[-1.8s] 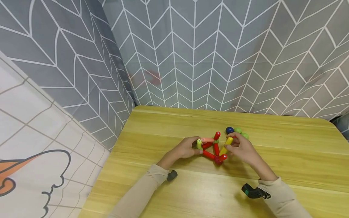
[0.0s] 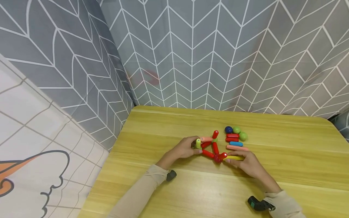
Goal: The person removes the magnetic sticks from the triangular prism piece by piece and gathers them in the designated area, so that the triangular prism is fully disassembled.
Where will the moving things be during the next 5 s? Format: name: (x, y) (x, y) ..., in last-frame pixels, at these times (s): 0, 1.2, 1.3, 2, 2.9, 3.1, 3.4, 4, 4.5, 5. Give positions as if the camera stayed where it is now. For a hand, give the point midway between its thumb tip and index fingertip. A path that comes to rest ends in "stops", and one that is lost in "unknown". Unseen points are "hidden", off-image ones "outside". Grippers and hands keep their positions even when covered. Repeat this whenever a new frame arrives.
long yellow magnetic stick: (234, 157) (239, 154) (238, 154) (238, 154) (244, 155) stops
long pink magnetic stick: (206, 139) (207, 140) (207, 140) (210, 145) (208, 144) (206, 144) (208, 140) (222, 140) (232, 147) (233, 155)
short red magnetic stick: (215, 134) (216, 136) (217, 136) (220, 145) (221, 146) (222, 147) (222, 148) (223, 150) (228, 156) (227, 163)
short red magnetic stick: (222, 156) (221, 159) (221, 159) (214, 168) (209, 169) (209, 169) (209, 169) (209, 169) (209, 168) (205, 169)
magnetic stick and ball frame: (209, 150) (209, 151) (209, 151) (209, 155) (208, 157) stops
short red magnetic stick: (208, 154) (207, 155) (207, 155) (204, 159) (202, 159) stops
right hand: (225, 158) (235, 154) (235, 154) (236, 154) (207, 145) (203, 145) (205, 141) (222, 133) (235, 144) (229, 155)

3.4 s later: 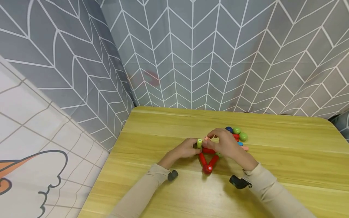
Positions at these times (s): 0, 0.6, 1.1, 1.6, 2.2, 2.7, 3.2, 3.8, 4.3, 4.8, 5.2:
long pink magnetic stick: (208, 140) (222, 140) (231, 147) (233, 155) (232, 158) (231, 158) (236, 157) (246, 160) stops
short red magnetic stick: (222, 148) (223, 150) (228, 157) (226, 163) stops
right hand: (205, 141) (222, 133) (235, 144) (228, 156) (223, 159) (222, 157) (229, 155) (240, 158) (244, 160) stops

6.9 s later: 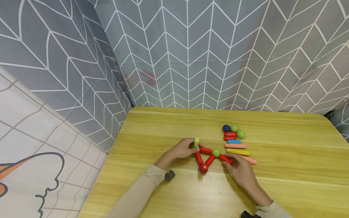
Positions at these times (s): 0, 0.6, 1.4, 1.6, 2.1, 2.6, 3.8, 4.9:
long pink magnetic stick: (248, 160) (248, 160) (248, 160) (248, 160) (248, 160) (248, 160) (241, 154) (243, 154)
short red magnetic stick: (226, 159) (227, 158) (228, 157) (228, 158) (232, 160) (239, 161) (243, 160) (242, 157)
short red magnetic stick: (204, 168) (204, 168) (200, 170) (202, 170) (200, 169) (200, 169) (204, 169) (215, 158)
right hand: (222, 160) (223, 157) (224, 156) (224, 156) (228, 158) (236, 160) (242, 161) (247, 159)

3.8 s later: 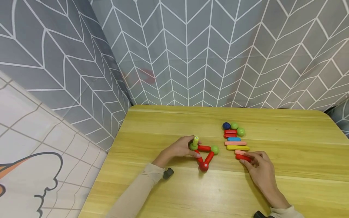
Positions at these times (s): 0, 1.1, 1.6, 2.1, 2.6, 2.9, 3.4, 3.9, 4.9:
short red magnetic stick: (204, 167) (215, 156) (215, 155) (217, 153) (219, 153) (223, 156) (223, 156) (225, 156) (233, 160)
magnetic stick and ball frame: (204, 154) (204, 149) stops
short red magnetic stick: (200, 159) (205, 155) (205, 155) (206, 155) (206, 154) (206, 154) (206, 154) (203, 151) (202, 151)
right hand: (242, 159) (247, 157) (244, 155) (224, 148) (215, 156) (217, 158) (215, 157) (218, 157) (226, 158)

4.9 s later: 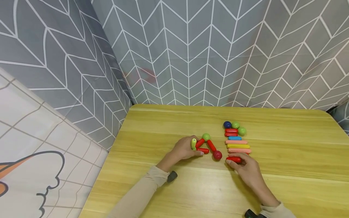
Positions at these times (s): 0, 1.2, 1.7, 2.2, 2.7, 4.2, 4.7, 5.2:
short red magnetic stick: (234, 159) (244, 160) stops
short light green magnetic stick: (194, 144) (193, 145) (197, 151) (204, 150) (210, 151) (218, 158) (218, 160) (233, 161)
short red magnetic stick: (203, 151) (202, 151) (206, 154) (208, 146) (205, 145) (207, 147) stops
left hand: (200, 149) (195, 151) (199, 155) (204, 158) (200, 156) (203, 158) stops
right hand: (226, 158) (243, 161) (241, 156) (206, 151) (205, 152) (209, 158) (211, 160) (225, 161)

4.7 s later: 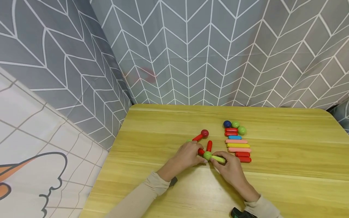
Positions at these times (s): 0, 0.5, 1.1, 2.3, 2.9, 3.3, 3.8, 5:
short light green magnetic stick: (218, 159) (232, 160) (242, 164) (244, 165) stops
short red magnetic stick: (209, 146) (209, 147) (209, 147) (208, 149) (209, 148) (208, 146) (208, 148) (214, 157)
right hand: (211, 159) (225, 160) (237, 164) (244, 166) (244, 164) (231, 160) (214, 156) (208, 160)

